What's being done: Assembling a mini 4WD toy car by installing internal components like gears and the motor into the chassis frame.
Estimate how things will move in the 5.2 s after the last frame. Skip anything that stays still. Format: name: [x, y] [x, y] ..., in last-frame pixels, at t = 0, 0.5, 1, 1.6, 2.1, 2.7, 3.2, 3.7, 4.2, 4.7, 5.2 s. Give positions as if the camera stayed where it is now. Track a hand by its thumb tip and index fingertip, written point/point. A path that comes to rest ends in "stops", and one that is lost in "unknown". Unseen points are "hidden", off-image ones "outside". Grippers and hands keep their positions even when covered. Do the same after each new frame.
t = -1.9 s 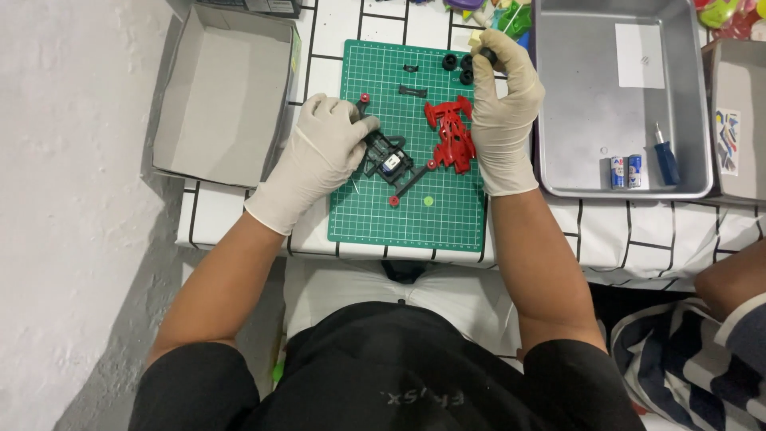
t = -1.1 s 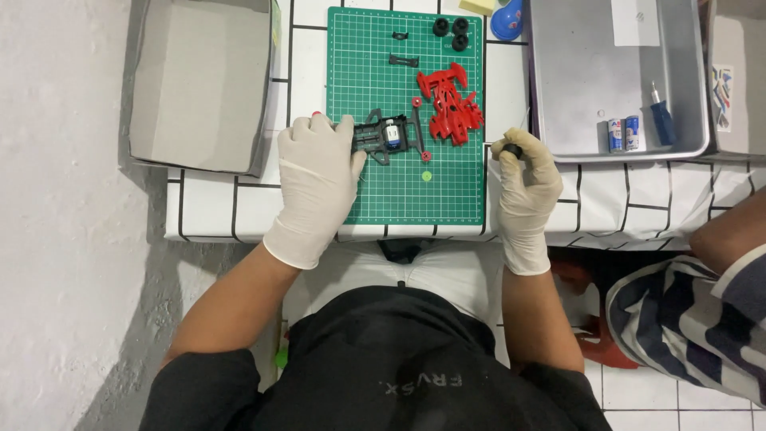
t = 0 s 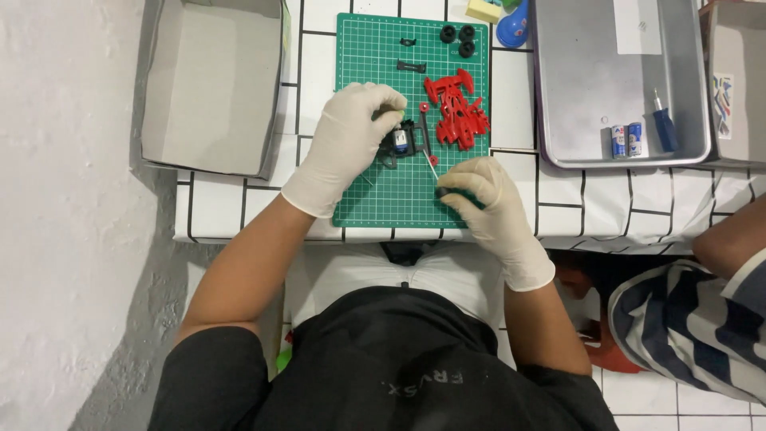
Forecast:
black mini 4WD chassis: [388, 141] [395, 144] [395, 144] [394, 144] [394, 142] [389, 147] [388, 130] [425, 37] outside [338, 2] [353, 16]
black wheel with metal axle: [444, 192] [426, 192] [421, 188] [415, 173] [415, 168] [422, 156] [432, 128] [477, 81] [430, 63] [352, 55] hidden
small green gear: hidden hidden hidden hidden hidden hidden [405, 90] [427, 55] [453, 11] [377, 15] [385, 32]
small red guide roller: [433, 159] [433, 159] [433, 159] [433, 159] hidden hidden hidden [510, 93] [448, 85] hidden hidden
left hand: [405, 117]/[405, 114] [406, 117]/[403, 130] [403, 113]/[400, 129] [401, 112]/[402, 127] [400, 115]/[403, 126] [405, 118]/[412, 118] [398, 93]/[409, 59] outside [428, 16]/outside outside outside
right hand: [437, 198]/[441, 181] [427, 188]/[427, 180] [420, 183]/[422, 176] [418, 169]/[418, 160] [418, 162]/[418, 154] [423, 158]/[423, 148] [440, 120]/[452, 104] [470, 74]/[502, 54] [421, 71]/[446, 63] [391, 86]/[406, 37] [439, 91]/[433, 93]

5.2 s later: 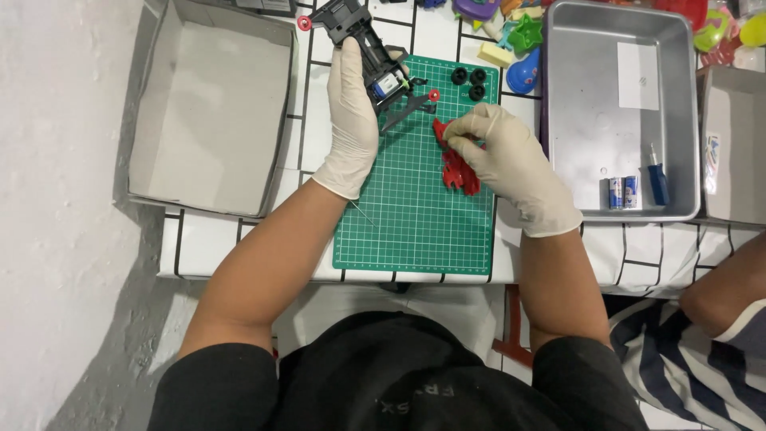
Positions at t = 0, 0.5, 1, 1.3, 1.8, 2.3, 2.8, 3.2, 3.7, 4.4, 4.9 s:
black mini 4WD chassis: [371, 60] [409, 75] [411, 76] [411, 74] [414, 76] [419, 81] [418, 82] [414, 68] [387, 43] [387, 43] [401, 52]
black wheel with metal axle: hidden hidden hidden hidden hidden hidden hidden hidden [394, 93] [400, 93] [415, 100]
small green gear: [406, 83] [430, 111] [433, 115] [433, 114] [433, 117] [433, 121] [433, 121] [434, 108] [421, 60] [423, 56] [437, 63]
black wheel: [476, 92] [480, 96] [456, 111] [449, 113] [449, 114] [446, 119] [444, 119] [446, 104] [428, 48] [431, 42] [444, 51]
small red guide roller: hidden hidden hidden hidden hidden hidden hidden hidden [446, 155] [446, 151] [439, 124]
left hand: [346, 42]/[355, 15] [392, 58]/[416, 64] [390, 61]/[426, 72] [395, 61]/[429, 63] [401, 63]/[429, 40] [414, 74]/[433, 42] [414, 71]/[432, 41] [405, 60]/[428, 35] [368, 44]/[383, 50] [370, 44]/[383, 36] [386, 52]/[401, 50]
right hand: [453, 140]/[446, 141] [474, 103]/[480, 87] [459, 121]/[458, 94] [452, 119]/[451, 100] [454, 118]/[451, 102] [450, 125]/[448, 108] [445, 126]/[446, 110] [459, 110]/[455, 88] [448, 156]/[455, 150] [450, 151]/[451, 148] [442, 132]/[442, 114]

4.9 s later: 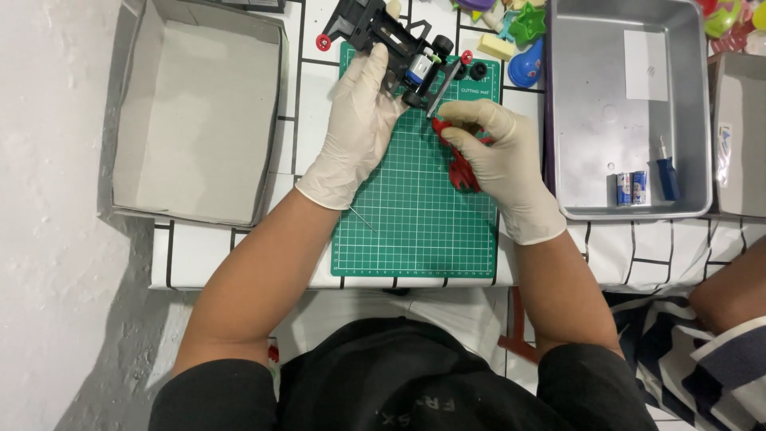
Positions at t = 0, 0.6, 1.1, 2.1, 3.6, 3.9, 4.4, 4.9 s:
black mini 4WD chassis: [396, 48] [400, 48] [400, 48] [400, 67] [397, 164] stops
black wheel with metal axle: [413, 99] [416, 102] [415, 103] [393, 116] hidden hidden hidden [379, 201]
small green gear: [436, 59] [439, 62] [441, 64] [425, 94] [405, 200] [408, 199] stops
black wheel: [443, 46] [446, 49] [449, 51] [435, 88] [415, 200] [418, 198] [421, 199] [424, 200]
small red guide roller: [439, 125] [432, 125] [430, 126] [399, 143] hidden hidden hidden [371, 223]
left hand: [381, 49]/[397, 46] [383, 53]/[401, 38] [383, 52]/[404, 43] [391, 55]/[408, 48] [385, 167]/[374, 173] [392, 165]/[381, 164] [397, 165]/[378, 162] [394, 96]/[402, 82]
right hand: [442, 132]/[442, 114] [432, 131]/[429, 118] [433, 130]/[430, 117] [483, 100]/[485, 80] [517, 88]/[513, 73] [515, 89]/[508, 76] [464, 105]/[453, 98] [439, 109]/[428, 108]

